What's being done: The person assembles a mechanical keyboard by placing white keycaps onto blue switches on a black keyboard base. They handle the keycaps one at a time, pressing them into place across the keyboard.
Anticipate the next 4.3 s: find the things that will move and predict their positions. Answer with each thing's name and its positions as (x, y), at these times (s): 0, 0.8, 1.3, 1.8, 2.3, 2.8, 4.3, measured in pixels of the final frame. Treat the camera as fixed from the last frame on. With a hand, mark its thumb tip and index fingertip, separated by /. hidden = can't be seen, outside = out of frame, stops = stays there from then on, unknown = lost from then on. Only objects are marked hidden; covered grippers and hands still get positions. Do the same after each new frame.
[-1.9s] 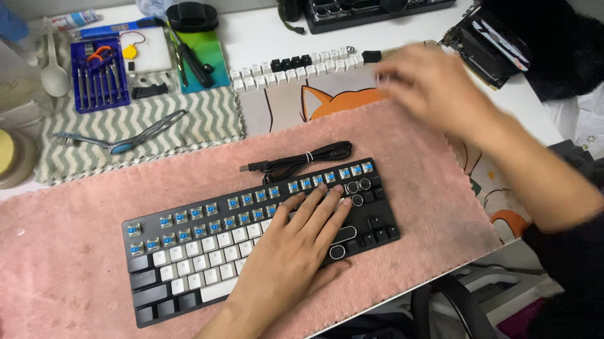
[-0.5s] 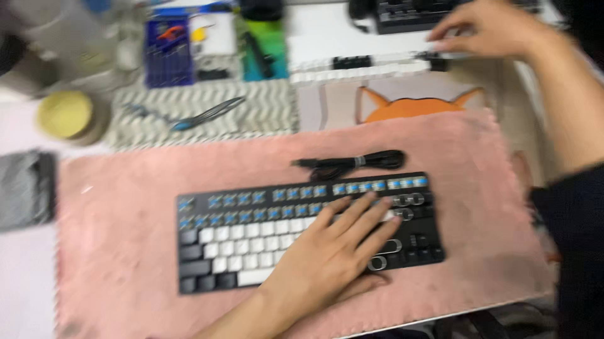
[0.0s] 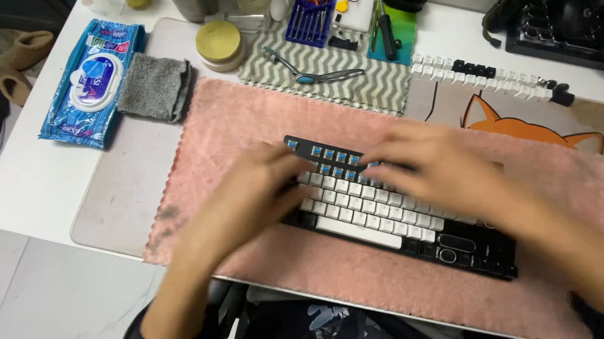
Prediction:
black Tab keycap: (291, 171) (290, 171) (294, 170) (294, 156) (403, 99) (419, 84) (418, 84)
white keycap: (304, 176) (306, 174) (306, 174) (376, 134) (438, 100) (431, 85) (432, 85)
left hand: (312, 193)/(313, 173) (289, 177)/(287, 172) (283, 174)/(287, 163) (284, 167)/(285, 153) (403, 112)/(404, 96) (411, 88)/(418, 72) (326, 229)/(308, 152)
right hand: (370, 177)/(359, 165) (301, 182)/(317, 179) (301, 180)/(318, 183) (310, 162)/(334, 173) (444, 105)/(443, 95) (438, 90)/(435, 84) (331, 186)/(320, 176)

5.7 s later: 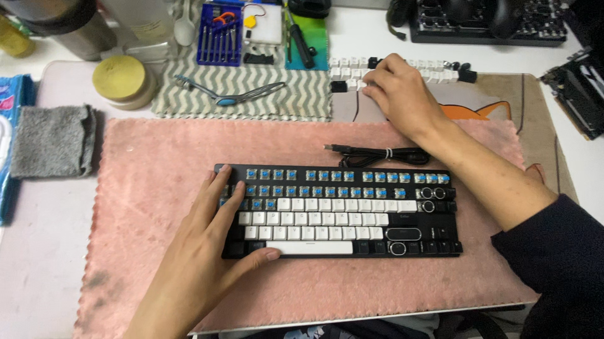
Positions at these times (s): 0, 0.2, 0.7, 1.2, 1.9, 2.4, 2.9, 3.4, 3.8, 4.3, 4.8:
white keycap: (284, 204) (284, 204) (284, 204) (282, 206) (386, 93) (383, 90) stops
white keycap: (297, 204) (297, 204) (297, 204) (297, 204) (297, 204) (297, 204) (296, 205) (295, 206) (387, 103) (393, 86) (391, 87)
right hand: (363, 89)/(364, 79) (366, 90)/(367, 76) (280, 221)/(279, 200) (279, 215)/(285, 202) (385, 95)/(390, 92) (364, 107)/(366, 100) (296, 217)/(295, 199) (292, 213)/(299, 207) (386, 108)/(389, 104) (392, 90)/(393, 81) (315, 220)/(311, 199)

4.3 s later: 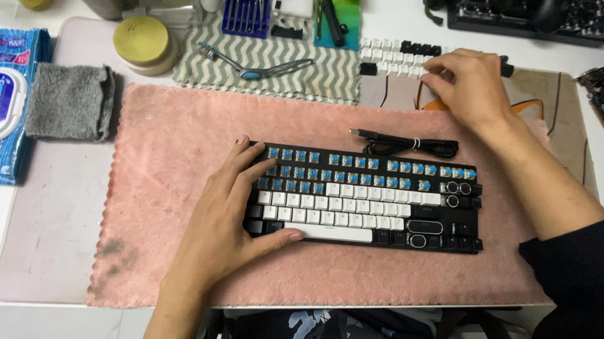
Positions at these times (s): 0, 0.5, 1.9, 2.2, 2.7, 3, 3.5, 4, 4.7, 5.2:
white keycap: (333, 189) (333, 189) (437, 73) stops
white keycap: (347, 191) (347, 191) (347, 191) (347, 191) (346, 190) (346, 190) (414, 114) (447, 76) stops
right hand: (423, 77)/(425, 67) (341, 203)/(337, 181) (441, 79)/(440, 62) (440, 86)/(433, 65) (348, 201)/(344, 183) (346, 199)/(349, 189) (417, 129)/(422, 113) (449, 81)/(450, 68) (412, 140)/(409, 136) (363, 201)/(360, 189)

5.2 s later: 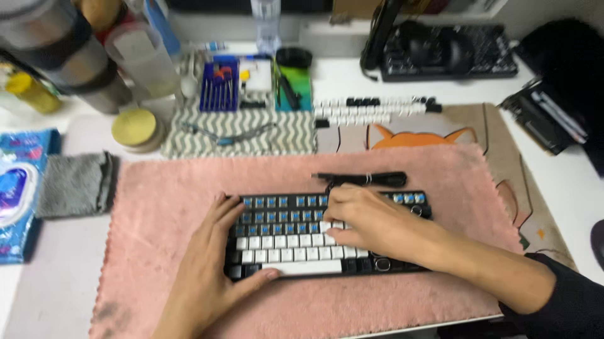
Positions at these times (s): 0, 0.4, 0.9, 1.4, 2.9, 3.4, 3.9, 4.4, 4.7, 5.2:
white keycap: (326, 226) (324, 216) (401, 137) (394, 119) stops
white keycap: (338, 226) hidden hidden hidden (417, 136) (403, 121) stops
white keycap: (349, 225) (349, 225) (349, 225) (349, 225) (349, 225) (349, 225) (348, 224) (346, 223) (351, 222) (421, 128)
left hand: (276, 275)/(242, 206) (319, 244)/(309, 211) (337, 229)/(337, 219) (338, 224)/(334, 219) (354, 236)/(350, 219) (354, 228)/(344, 220) (345, 230)/(346, 237) (333, 216)/(332, 215) (338, 221)/(338, 215) (357, 234)/(352, 221)
right hand: (328, 234)/(327, 224) (323, 234)/(324, 218) (402, 140)/(403, 135) (396, 121)/(393, 116) (414, 142)/(410, 130) (401, 125)/(402, 116) (409, 133)/(407, 122) (346, 237)/(344, 213) (351, 219)/(352, 212) (419, 130)/(420, 126)

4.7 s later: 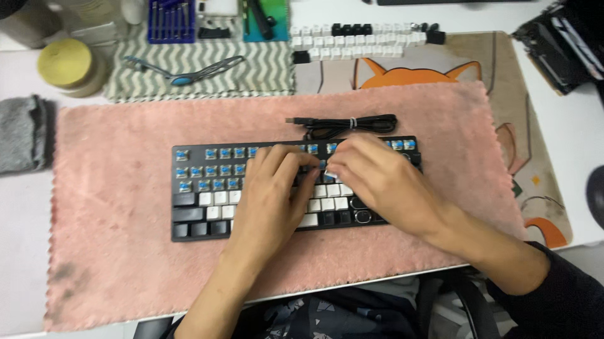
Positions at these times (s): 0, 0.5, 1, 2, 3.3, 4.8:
white keycap: (331, 173) (421, 61) (407, 54) (406, 47) stops
white keycap: (344, 176) (344, 176) (344, 176) (344, 173) hidden (291, 56)
white keycap: (356, 175) (356, 175) (356, 175) (356, 175) (360, 174) (467, 35)
left hand: (316, 171)/(316, 165) (338, 186)/(333, 171) (348, 188)/(337, 170) (348, 175)/(339, 163) (363, 190)/(347, 169) (300, 63)/(304, 56)
right hand: (331, 170)/(333, 162) (418, 65)/(419, 59) (402, 56)/(408, 54) (362, 187)/(355, 172) (368, 197)/(356, 160) (454, 40)/(455, 33)

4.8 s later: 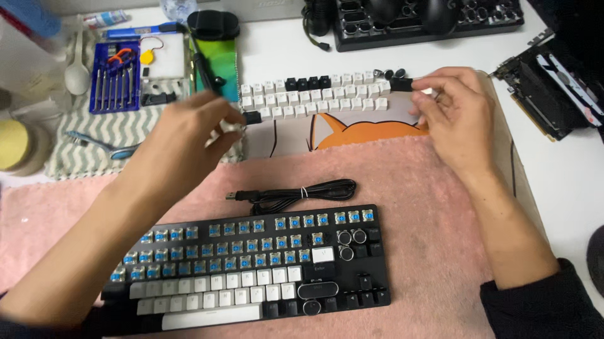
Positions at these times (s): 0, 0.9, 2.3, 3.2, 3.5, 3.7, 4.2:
white keycap: (229, 125) (247, 103) hidden hidden hidden hidden hidden
white keycap: (425, 90) (391, 102) (376, 98) stops
left hand: (237, 134)/(242, 125) (265, 124)/(257, 92) (287, 147)/(287, 132) (302, 145)/(292, 125) (306, 153)/(299, 129) (306, 150)/(297, 127) (269, 167)/(265, 144)
right hand: (414, 93)/(414, 86) (388, 106)/(388, 94) (372, 115)/(365, 111) (353, 141)/(336, 134) (348, 153)/(322, 136) (348, 152)/(323, 135) (362, 138)/(342, 125)

